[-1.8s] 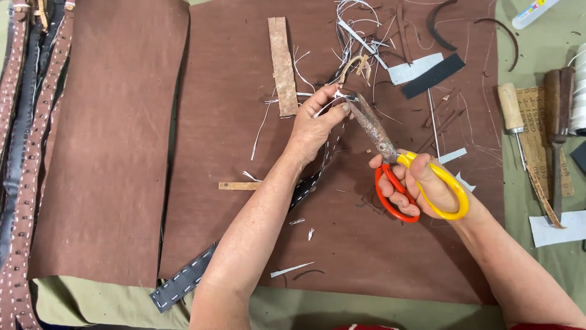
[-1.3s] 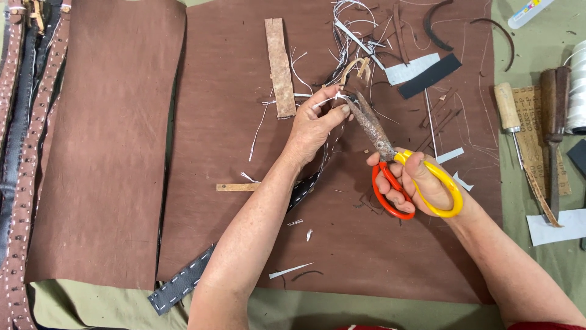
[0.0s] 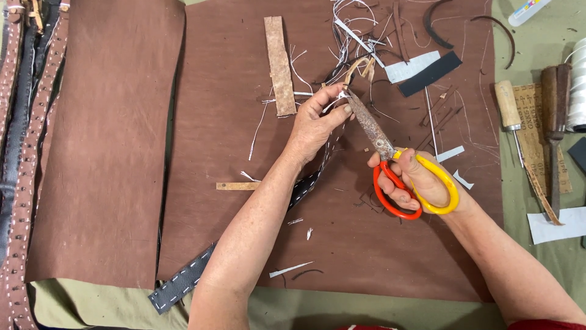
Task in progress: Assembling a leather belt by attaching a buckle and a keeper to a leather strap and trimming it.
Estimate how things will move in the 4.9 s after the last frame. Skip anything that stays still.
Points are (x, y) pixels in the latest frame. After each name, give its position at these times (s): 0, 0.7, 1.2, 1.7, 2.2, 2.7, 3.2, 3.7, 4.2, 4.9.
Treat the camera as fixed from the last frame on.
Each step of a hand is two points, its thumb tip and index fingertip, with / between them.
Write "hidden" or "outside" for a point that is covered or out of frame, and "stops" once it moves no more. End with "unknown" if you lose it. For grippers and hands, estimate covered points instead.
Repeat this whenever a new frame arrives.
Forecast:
scissors with red and yellow handles: (393, 156) (423, 135) (420, 136) (454, 123) (482, 125) stops
small dark leather keeper loop: hidden hidden hidden hidden hidden hidden (387, 87) (364, 111) (369, 111) (375, 138)
left hand: (352, 107)/(347, 84) (344, 99)/(342, 83) (342, 98)/(340, 83) (344, 101)/(343, 80) (355, 111)/(348, 77) (352, 114)/(347, 76) (351, 117)/(356, 108) (362, 121)/(362, 103) (361, 118)/(361, 117) (366, 132)/(361, 89)
right hand: (406, 147)/(376, 164) (445, 132)/(398, 137) (451, 130)/(392, 141) (436, 139)/(434, 130) (483, 89)/(478, 81) (404, 80)/(404, 82) (400, 78)/(403, 78) (369, 113)/(362, 103) (373, 99)/(372, 93) (479, 44)/(497, 31)

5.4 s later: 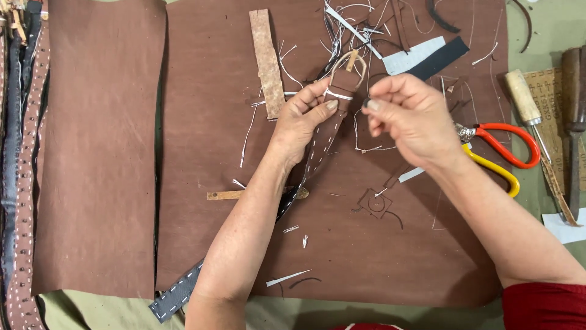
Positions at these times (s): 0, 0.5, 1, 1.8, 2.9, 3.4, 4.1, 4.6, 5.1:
white-stitched leather belt with tan buckle: (293, 191) (298, 190) (299, 189) (300, 186) (300, 186) (301, 186) (301, 186) (304, 186) (310, 185)
small dark leather keeper loop: (366, 105) (352, 111) (353, 113) (352, 111) (351, 115) (352, 112) (356, 107) (354, 111) (356, 115)
left hand: (337, 103)/(331, 78) (345, 112)/(341, 82) (354, 119)/(347, 79) (350, 112)/(346, 77) (346, 116)/(343, 82) (349, 112)/(348, 78) (350, 108)/(350, 76) (349, 112)/(347, 83) (351, 120)/(357, 88)
right hand: (368, 101)/(372, 88) (355, 111)/(370, 104) (354, 109)/(368, 105) (357, 104)/(361, 105) (355, 113)/(364, 105) (356, 109)/(362, 103) (374, 102)/(389, 93) (363, 107)/(359, 106) (370, 109)/(365, 114)

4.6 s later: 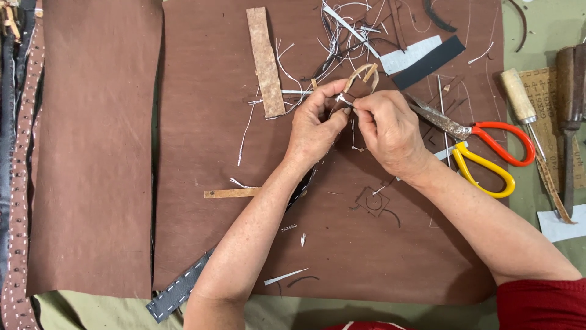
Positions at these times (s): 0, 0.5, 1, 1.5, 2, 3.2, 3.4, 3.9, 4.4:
left hand: (348, 110)/(345, 82) (350, 118)/(356, 87) (352, 118)/(355, 87) (352, 109)/(353, 87) (348, 107)/(349, 85) (351, 116)/(355, 93) (351, 118)/(356, 95) (353, 119)/(361, 97) (354, 117)/(356, 99)
right hand: (362, 106)/(358, 104) (369, 107)/(364, 113) (374, 108)/(369, 122) (373, 108)/(369, 121) (368, 107)/(365, 110) (371, 109)/(373, 116) (367, 109)/(373, 113) (372, 110)/(369, 122) (373, 110)/(370, 126)

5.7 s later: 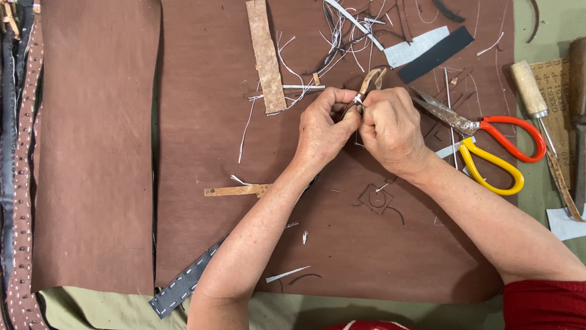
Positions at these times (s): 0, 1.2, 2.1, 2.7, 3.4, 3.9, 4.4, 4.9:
left hand: (355, 111)/(358, 97) (348, 106)/(351, 86) (347, 106)/(347, 82) (350, 106)/(349, 82) (348, 100)/(345, 78) (346, 101)/(343, 79) (345, 97)/(343, 76) (350, 101)/(348, 77)
right hand: (376, 104)/(372, 124) (367, 93)/(369, 106) (364, 96)/(363, 103) (354, 108)/(359, 100) (362, 101)/(364, 90) (356, 106)/(352, 100) (362, 101)/(361, 97) (357, 105)/(370, 95)

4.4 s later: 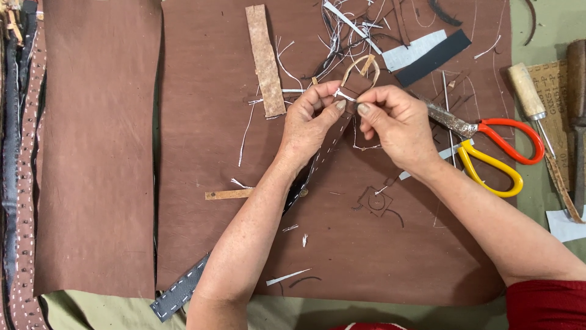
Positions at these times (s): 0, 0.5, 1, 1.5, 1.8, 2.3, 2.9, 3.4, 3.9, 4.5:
white-stitched leather belt with tan buckle: (299, 185) (302, 186) (305, 186) (302, 185) (303, 186) (306, 186) stops
small dark leather keeper loop: (352, 107) (352, 109) (356, 112) (355, 108) (357, 108) (358, 112) (359, 113) (362, 113) (359, 114) (357, 113)
left hand: (344, 101)/(342, 80) (350, 105)/(347, 81) (357, 116)/(352, 85) (352, 111)/(348, 85) (351, 111)/(348, 85) (353, 119)/(355, 96) (356, 120)/(359, 98) (360, 118)/(359, 98) (354, 121)/(358, 99) (348, 121)/(348, 112)
right hand: (361, 105)/(360, 101) (356, 108)/(369, 98) (357, 106)/(372, 98) (369, 93)/(375, 93) (370, 101)/(370, 100) (370, 106)/(369, 107) (376, 107)/(373, 120) (378, 106)/(377, 121) (374, 109)/(374, 120) (373, 111)/(372, 116)

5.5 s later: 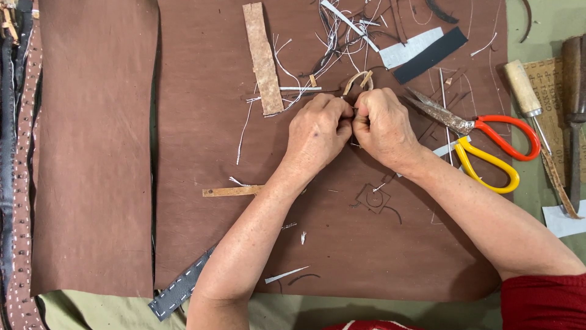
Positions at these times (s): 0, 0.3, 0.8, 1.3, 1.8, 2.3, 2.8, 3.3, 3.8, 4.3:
white-stitched leather belt with tan buckle: (307, 184) (306, 184) (306, 184) (301, 184) (296, 189) (292, 194) (288, 197) (288, 197) (288, 197) (299, 184)
small dark leather keeper loop: (353, 113) (352, 113) (352, 112) (350, 110) (340, 102) (339, 101) hidden hidden hidden hidden
left hand: (344, 124)/(346, 113) (342, 127)/(349, 107) (343, 122)/(348, 110) (341, 115)/(339, 89) (330, 103)/(327, 84) (330, 101)/(327, 80) (365, 125)/(369, 107) (336, 196)/(351, 190) (336, 118)/(340, 90) (349, 117)/(349, 109)
right hand: (366, 108)/(364, 115) (365, 109)/(364, 116) (363, 111)/(364, 114) (362, 111)/(365, 116) (383, 83)/(378, 80) (374, 129)/(366, 116) (377, 98)/(378, 92) (375, 94)/(378, 85) (375, 95)/(379, 97) (389, 81)/(394, 75)

